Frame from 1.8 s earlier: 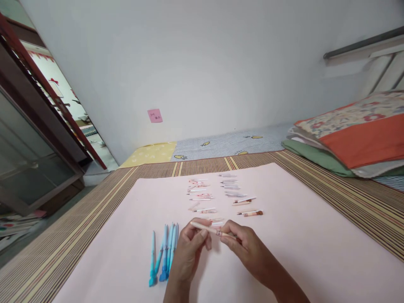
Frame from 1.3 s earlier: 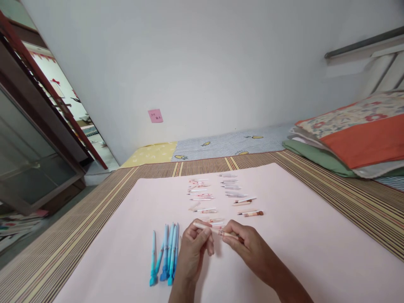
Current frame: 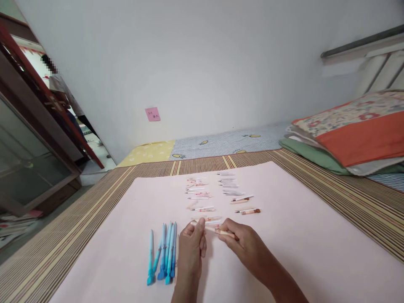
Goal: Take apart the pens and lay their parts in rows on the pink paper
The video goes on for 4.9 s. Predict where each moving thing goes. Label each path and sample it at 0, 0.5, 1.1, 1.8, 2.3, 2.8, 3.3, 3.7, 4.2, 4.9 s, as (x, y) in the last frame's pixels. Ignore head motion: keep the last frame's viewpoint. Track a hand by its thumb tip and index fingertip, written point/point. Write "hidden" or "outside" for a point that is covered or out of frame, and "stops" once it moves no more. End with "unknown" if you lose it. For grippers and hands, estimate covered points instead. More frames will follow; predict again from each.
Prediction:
peach pen with printed band and brown topper: (216, 230) (217, 231) (218, 231) (218, 221) (229, 223) (232, 222) (232, 221) (232, 219) (233, 220) (234, 222)
left hand: (202, 219)/(202, 234) (201, 218)/(202, 230) (197, 218)/(202, 227) (203, 221)/(204, 227) (216, 226)/(217, 231) (220, 227)/(219, 231) (218, 226)/(216, 227) (211, 223)/(215, 227) (216, 226)/(215, 226) (208, 223)/(215, 241)
right hand: (222, 233)/(227, 242) (222, 233)/(227, 242) (222, 234)/(228, 244) (233, 221)/(230, 216) (235, 215)/(231, 217) (237, 214)/(233, 217) (236, 215)/(231, 217) (237, 215)/(232, 215) (233, 217)/(230, 218) (232, 220)/(228, 222)

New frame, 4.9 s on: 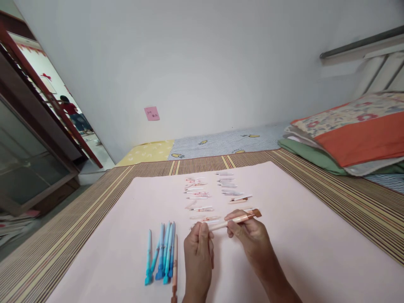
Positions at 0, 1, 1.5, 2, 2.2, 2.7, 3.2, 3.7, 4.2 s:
peach pen with printed band and brown topper: (231, 222) (217, 221) (212, 226) (208, 228) (207, 229) (206, 232) (208, 233) (208, 230) (236, 242)
left hand: (206, 223)/(212, 241) (196, 221)/(197, 218) (191, 219)/(193, 221) (187, 218)/(185, 232) (186, 218)/(187, 229) (188, 219)/(189, 228) (189, 221)/(193, 221) (193, 220)/(196, 224) (217, 243)/(219, 238)
right hand: (229, 220)/(226, 222) (233, 217)/(228, 218) (224, 228)/(223, 234) (220, 229)/(218, 237) (217, 230)/(218, 240) (212, 236)/(220, 251) (213, 234)/(220, 250) (215, 233)/(217, 247) (254, 240)/(250, 241)

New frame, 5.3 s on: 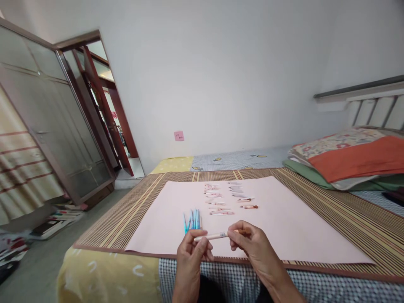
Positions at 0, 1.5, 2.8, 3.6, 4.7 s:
peach pen with printed band and brown topper: (222, 236) (224, 254) (226, 246) (196, 251) outside
left hand: (205, 234)/(206, 234) (193, 241)/(207, 268) (198, 235)/(212, 254) (177, 246)/(182, 247) outside
right hand: (227, 231)/(228, 234) (230, 254)/(231, 253) (233, 245)/(234, 247) (201, 257)/(205, 255) outside

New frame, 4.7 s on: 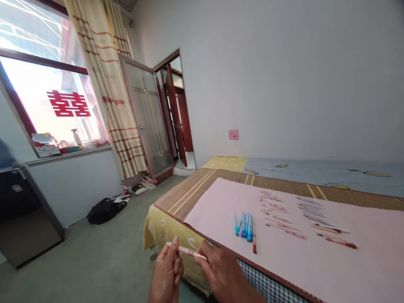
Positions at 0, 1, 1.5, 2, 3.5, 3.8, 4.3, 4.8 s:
peach pen with printed band and brown topper: (191, 252) (219, 245) (222, 247) (230, 248) (244, 255) (259, 262) (271, 261) (285, 252)
left hand: (179, 238)/(175, 254) (202, 234)/(205, 237) (206, 236)/(210, 238) (219, 226)/(209, 216) (233, 240)/(229, 250) (250, 253)/(251, 251) (262, 249)/(254, 276) (263, 224)/(270, 254)
right hand: (198, 253)/(198, 264) (244, 257)/(242, 256) (248, 245)/(241, 256) (240, 250)/(239, 264) (256, 262)/(259, 276) (266, 263)/(276, 286) (282, 269)/(291, 287) (295, 254)/(307, 274)

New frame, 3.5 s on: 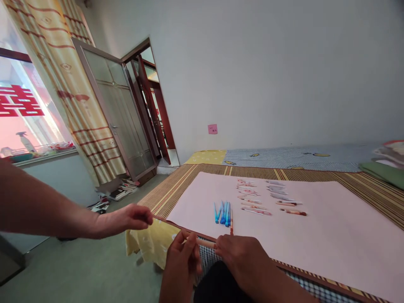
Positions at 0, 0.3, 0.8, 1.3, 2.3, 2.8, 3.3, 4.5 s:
peach pen with printed band and brown topper: (208, 244) (218, 248) (228, 245) (242, 234) (257, 186) (261, 188) (263, 183) (285, 181)
left hand: (196, 232)/(194, 243) (210, 242)/(213, 240) (221, 235)/(215, 262) (224, 212)/(230, 238) (246, 177)/(246, 186) (244, 183)/(245, 187) (251, 179)/(253, 185) (255, 182)/(255, 185)
right hand: (218, 248)/(221, 260) (224, 248)/(232, 267) (237, 250)/(244, 264) (249, 233)/(258, 249) (260, 185)/(263, 192) (264, 183)/(266, 189) (265, 180)/(268, 188) (290, 178)/(293, 187)

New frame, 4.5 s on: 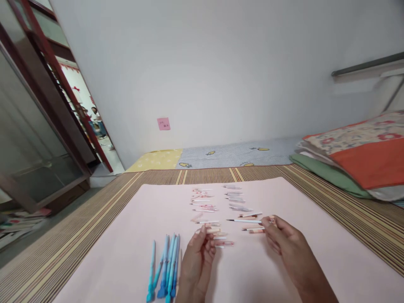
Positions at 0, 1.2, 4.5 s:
peach pen with printed band and brown topper: (256, 221) (268, 243) (259, 236)
peach pen with brown topper: (179, 268) (179, 268) (226, 300)
left hand: (208, 226)/(208, 229) (267, 246)/(277, 242) unknown
right hand: (264, 217)/(271, 233) (296, 244)/(297, 251) outside

